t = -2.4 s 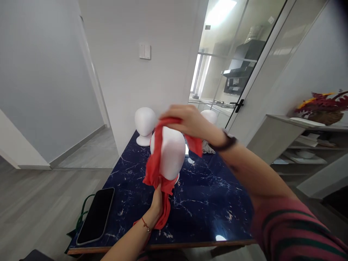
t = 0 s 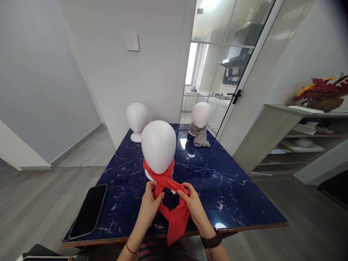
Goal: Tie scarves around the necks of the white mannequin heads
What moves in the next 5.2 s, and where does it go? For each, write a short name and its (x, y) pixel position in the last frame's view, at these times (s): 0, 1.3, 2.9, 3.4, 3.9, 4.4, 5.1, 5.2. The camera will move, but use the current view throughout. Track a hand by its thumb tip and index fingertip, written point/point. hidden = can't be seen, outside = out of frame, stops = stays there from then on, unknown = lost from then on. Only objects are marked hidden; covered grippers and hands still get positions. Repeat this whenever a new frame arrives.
left hand: (165, 190)/(161, 183) (166, 181)/(165, 181) (163, 191)/(165, 184) (165, 187)/(165, 184) (169, 187)/(167, 189) (149, 177)/(146, 172) (152, 177)/(151, 174) (154, 176)/(153, 175)
right hand: (178, 190)/(177, 186) (167, 174)/(166, 172) (160, 237)/(150, 241) (172, 185)/(170, 184) (175, 185)/(175, 181) (183, 163)/(181, 158) (174, 164)/(173, 163) (173, 164)/(171, 164)

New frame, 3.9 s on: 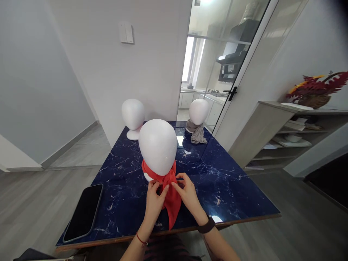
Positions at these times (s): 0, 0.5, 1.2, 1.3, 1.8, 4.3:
coral-red scarf: (169, 187) (167, 188) (166, 187) (166, 186) (165, 185) (213, 154)
white foam mannequin head: (158, 147) (158, 147) (158, 147) (158, 147) (158, 147) (217, 127)
left hand: (168, 185)/(166, 187) (147, 176)/(143, 170) (150, 175)/(149, 173) (152, 174)/(151, 173) (148, 175)/(149, 177) (213, 182)/(218, 184)
right hand: (173, 183)/(173, 179) (181, 160)/(179, 156) (171, 162)/(170, 160) (171, 161)/(169, 161) (173, 159)/(171, 162) (222, 145)/(219, 145)

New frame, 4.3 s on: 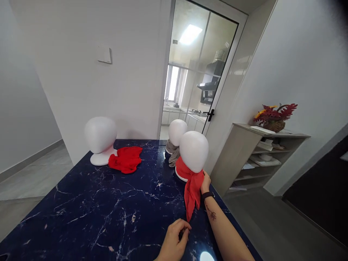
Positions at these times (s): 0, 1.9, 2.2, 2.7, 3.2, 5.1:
white foam mannequin head: (101, 138) (101, 138) (101, 138) (99, 138) (100, 138) (103, 190)
bright red scarf: (126, 159) (126, 159) (126, 159) (126, 159) (126, 156) (158, 232)
left hand: (187, 229)/(193, 232) outside (126, 231)/(126, 237) (104, 160)/(91, 155) (110, 153)/(99, 152) (120, 212)/(102, 198)
right hand: (201, 171)/(198, 171) outside (159, 254)/(157, 250) (127, 183)/(129, 166) (124, 163)/(125, 158) outside/(158, 242)

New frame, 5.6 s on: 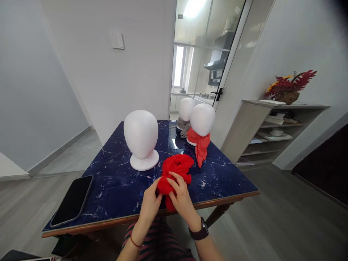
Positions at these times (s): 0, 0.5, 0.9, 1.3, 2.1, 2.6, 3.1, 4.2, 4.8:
bright red scarf: (175, 174) (164, 184) (157, 184) (158, 189) (135, 212) (166, 147) (173, 67) (153, 158) (165, 135)
left hand: (162, 191)/(165, 179) (115, 188)/(111, 184) (111, 189)/(109, 180) (137, 192)/(139, 183) (106, 207)/(111, 195) (134, 160)/(126, 138) (136, 106)/(143, 115) (129, 159)/(130, 132) (130, 154)/(141, 176)
right hand: (175, 188)/(168, 178) (189, 190)/(183, 181) (201, 174)/(200, 169) (149, 219)/(140, 215) (169, 187)/(166, 183) (181, 106)/(176, 105) (213, 44)/(212, 46) (177, 125)/(167, 126) (193, 93)/(185, 97)

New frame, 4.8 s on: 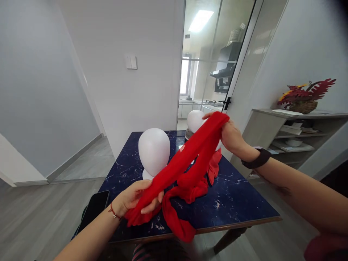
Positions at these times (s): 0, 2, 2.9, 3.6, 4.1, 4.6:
bright red scarf: (185, 163) (169, 194) (166, 191) (170, 196) (163, 200) (173, 188)
left hand: (152, 180)/(162, 202) (154, 183)/(157, 181) (158, 191)/(154, 181) (162, 192)/(168, 184) unknown
right hand: (210, 121)/(201, 123) (172, 180)/(174, 183) (158, 193)/(157, 195) (170, 214)/(168, 216) (141, 253)/(141, 254) (226, 174)/(213, 171)

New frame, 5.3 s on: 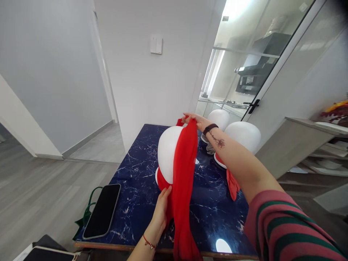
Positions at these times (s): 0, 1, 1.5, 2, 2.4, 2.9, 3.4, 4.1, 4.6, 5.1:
bright red scarf: (182, 181) (180, 211) (186, 211) (171, 180) (171, 188) (170, 192) (170, 193) (170, 214) (170, 203) (176, 208)
right hand: (185, 114)/(184, 116) (170, 205)/(159, 211) outside (246, 86)/(207, 92) (182, 111)/(180, 112) (225, 174)/(220, 173) (238, 166)/(231, 157) (182, 213)/(183, 205) (175, 203)/(167, 211) (180, 211)/(177, 205)

